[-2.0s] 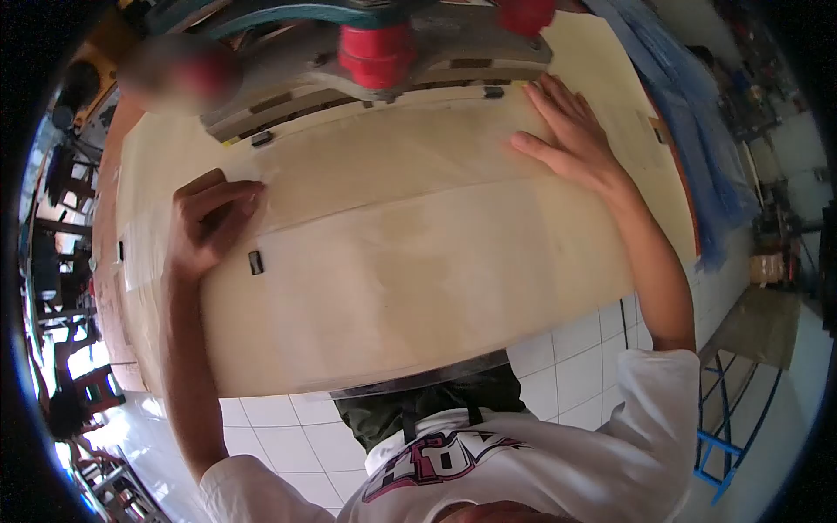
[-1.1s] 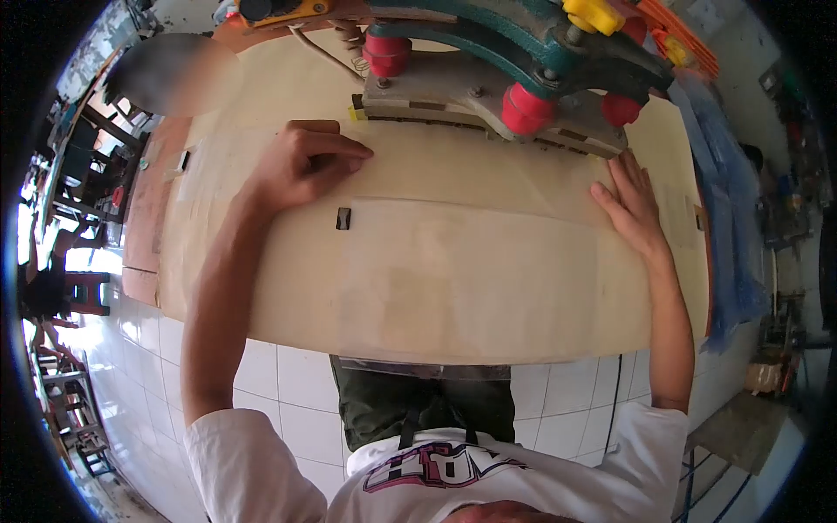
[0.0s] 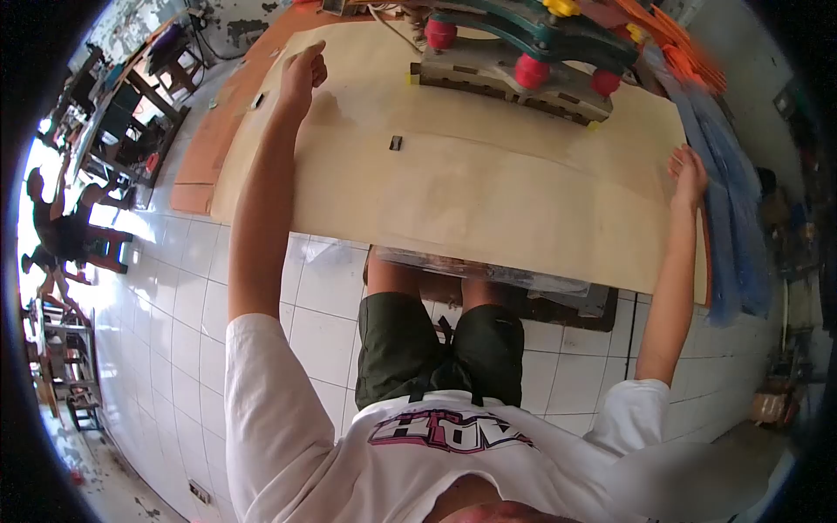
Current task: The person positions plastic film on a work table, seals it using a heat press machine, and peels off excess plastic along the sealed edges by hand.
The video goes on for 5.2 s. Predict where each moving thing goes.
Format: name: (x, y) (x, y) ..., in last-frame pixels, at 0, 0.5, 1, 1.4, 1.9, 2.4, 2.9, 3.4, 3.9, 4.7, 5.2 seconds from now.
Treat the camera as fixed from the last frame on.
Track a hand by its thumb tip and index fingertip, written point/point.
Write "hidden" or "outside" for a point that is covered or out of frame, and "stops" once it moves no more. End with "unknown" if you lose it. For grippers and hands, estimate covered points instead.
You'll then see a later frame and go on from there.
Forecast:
left hand: (321, 42)/(307, 65) (330, 46)/(307, 73) (280, 91)/(271, 134) (276, 162)/(269, 202) (278, 167)/(272, 205) (282, 167)/(275, 206) (284, 167)/(277, 205) (277, 170)/(269, 206) (280, 173)/(270, 208) (289, 175)/(271, 207) (289, 173)/(273, 207)
right hand: (684, 147)/(681, 144) (715, 158)/(716, 155) (699, 243)/(695, 238) (688, 261)/(683, 255) (684, 258)/(681, 253) (680, 258)/(678, 253) (681, 259)/(678, 254) (692, 244)/(685, 248) (681, 204)/(696, 203) (680, 194)/(682, 186) (750, 339)/(749, 318)

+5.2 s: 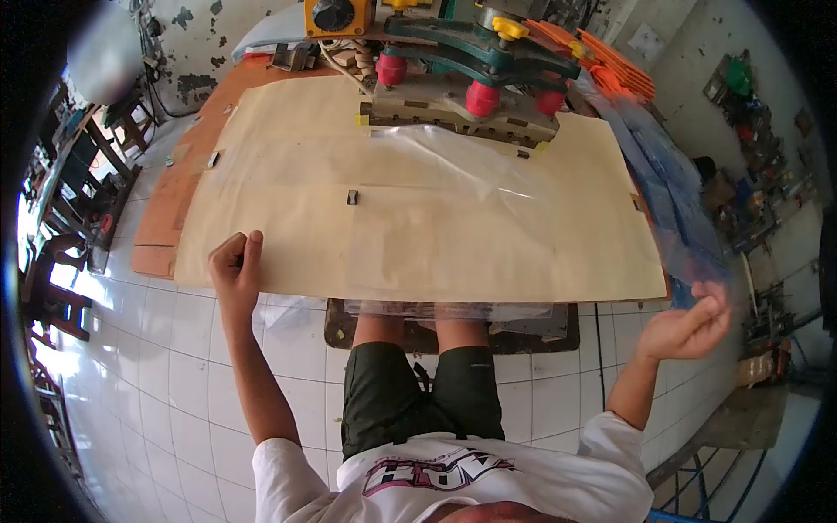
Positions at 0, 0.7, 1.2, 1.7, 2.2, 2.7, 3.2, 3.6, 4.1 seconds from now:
clear plastic film sheet: (464, 209) (458, 224) (458, 224) (458, 224) (458, 224) (455, 222) (515, 163) (532, 141) (511, 161)
left hand: (254, 229)/(240, 265) (256, 229)/(243, 264) (257, 228)/(241, 264) (255, 227)/(242, 261) (259, 224)/(246, 262) (257, 224)/(245, 259) (500, 46)/(493, 15) (511, 49)/(506, 46) (526, 74)/(523, 72)
right hand: (717, 303)/(710, 287) (569, 161)/(569, 156) (563, 176)/(557, 169) (560, 177)/(556, 173) (530, 200)/(549, 170) (545, 195)/(551, 195) (629, 106)/(625, 98) (621, 90)/(627, 47) (557, 85)/(559, 78)

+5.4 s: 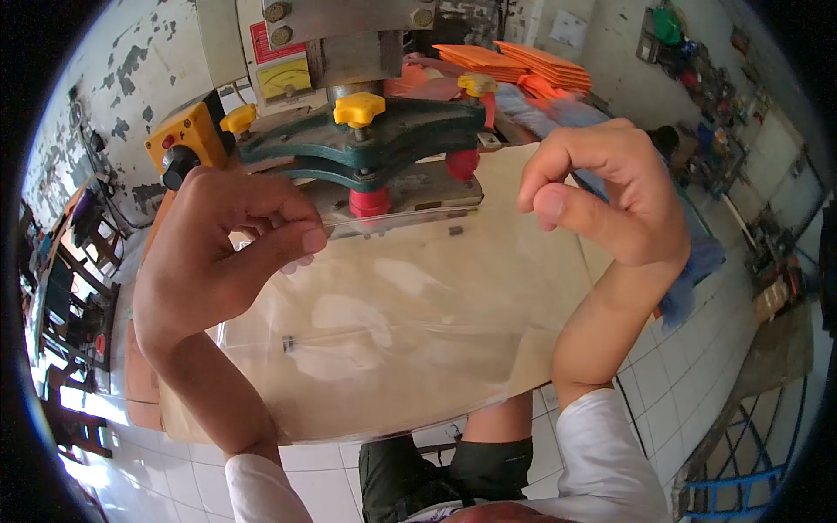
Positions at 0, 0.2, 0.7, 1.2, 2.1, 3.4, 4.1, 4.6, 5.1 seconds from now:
clear plastic film sheet: (399, 314) (402, 316) (399, 318) (401, 305) (353, 296) (326, 440) (426, 473) (505, 454) (522, 411)
left hand: (310, 234)/(308, 235) (314, 232)/(304, 237) (319, 236)/(316, 233) (316, 244)/(314, 240) (173, 248)/(175, 243) (224, 386)/(207, 376) (373, 511)/(361, 420) (367, 492)/(339, 385) (407, 468)/(366, 376)
right hand: (543, 205)/(536, 204) (554, 218)/(535, 201) (521, 223)/(505, 193) (532, 182)/(545, 179) (640, 157)/(625, 156) outside (565, 388)/(557, 379) (641, 341)/(644, 327) (589, 316)/(593, 306)

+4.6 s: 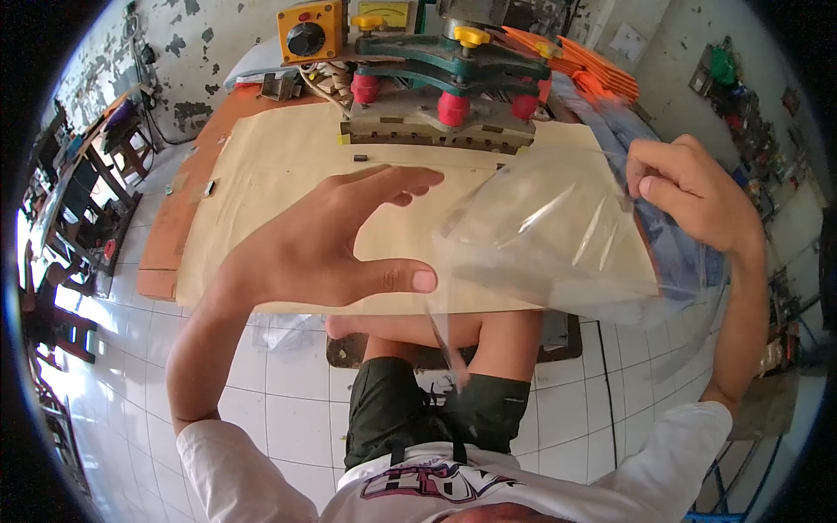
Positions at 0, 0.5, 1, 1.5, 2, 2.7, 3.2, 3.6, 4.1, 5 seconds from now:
clear plastic film sheet: (556, 248) (564, 235) (532, 244) (518, 242) (511, 248) (474, 262) (455, 225) (467, 246) (457, 251) (423, 228)
thin clear plastic offcut strip: hidden hidden hidden (321, 301) (335, 181) hidden hidden hidden hidden hidden
left hand: (423, 290)/(431, 183) (464, 272)/(456, 177) (365, 201)/(371, 195) (374, 193)/(376, 184) (390, 190)/(378, 166) (367, 196)/(360, 195) (305, 150)/(300, 156) (185, 213)/(191, 178) (229, 128)/(235, 103) (330, 167)/(325, 163)
right hand: (648, 191)/(650, 191) (612, 172)/(615, 177) (604, 186)/(604, 188) (601, 189)/(604, 193) (595, 190)/(597, 194) (568, 208)/(571, 203) (607, 164)/(601, 174) (715, 229)/(698, 245) (695, 187)/(684, 200) (517, 180)/(525, 182)

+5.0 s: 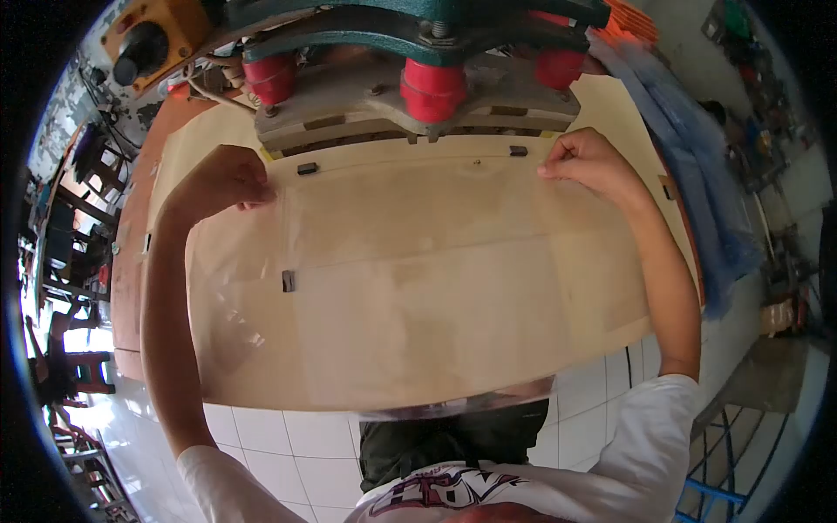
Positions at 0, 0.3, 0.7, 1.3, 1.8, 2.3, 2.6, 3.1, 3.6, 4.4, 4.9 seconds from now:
left hand: (265, 197)/(259, 191) (251, 201)/(250, 193) (248, 191)/(248, 178) (200, 218)/(206, 205) (303, 278)/(283, 215) (322, 281)/(298, 212) (318, 279)/(294, 213) (299, 268)/(299, 208) (301, 270)/(304, 222) (263, 313)/(261, 302) (272, 305)/(256, 236)

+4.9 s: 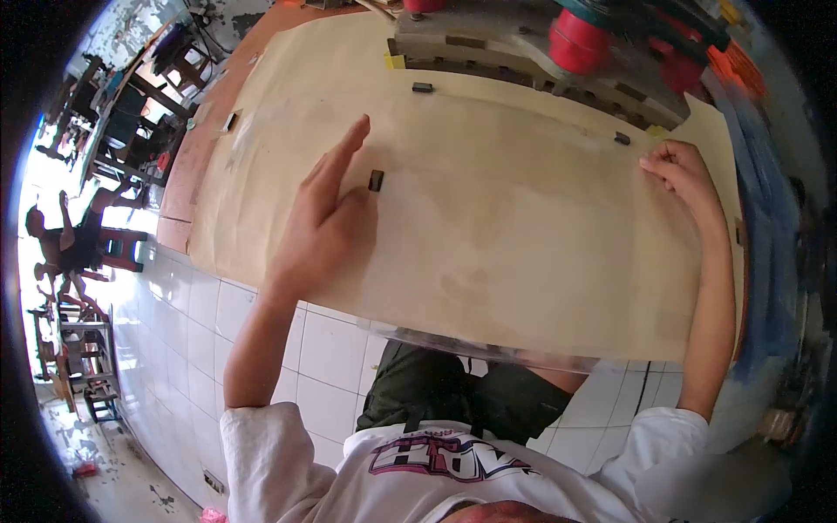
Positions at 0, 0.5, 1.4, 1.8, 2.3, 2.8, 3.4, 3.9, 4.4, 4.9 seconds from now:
clear plastic film sheet: (497, 216) (505, 217) (504, 217) (501, 209) (495, 209) (497, 208) (498, 203) (497, 202) (493, 197) (491, 197)
left hand: (357, 195)/(363, 126) (371, 156)/(373, 91) (378, 143)/(394, 98) (379, 148)/(366, 98) (377, 127)/(373, 92) (378, 110)/(387, 83) (387, 144)/(373, 118) (393, 150)/(397, 111) (396, 133)/(405, 112) (395, 136)/(400, 121)

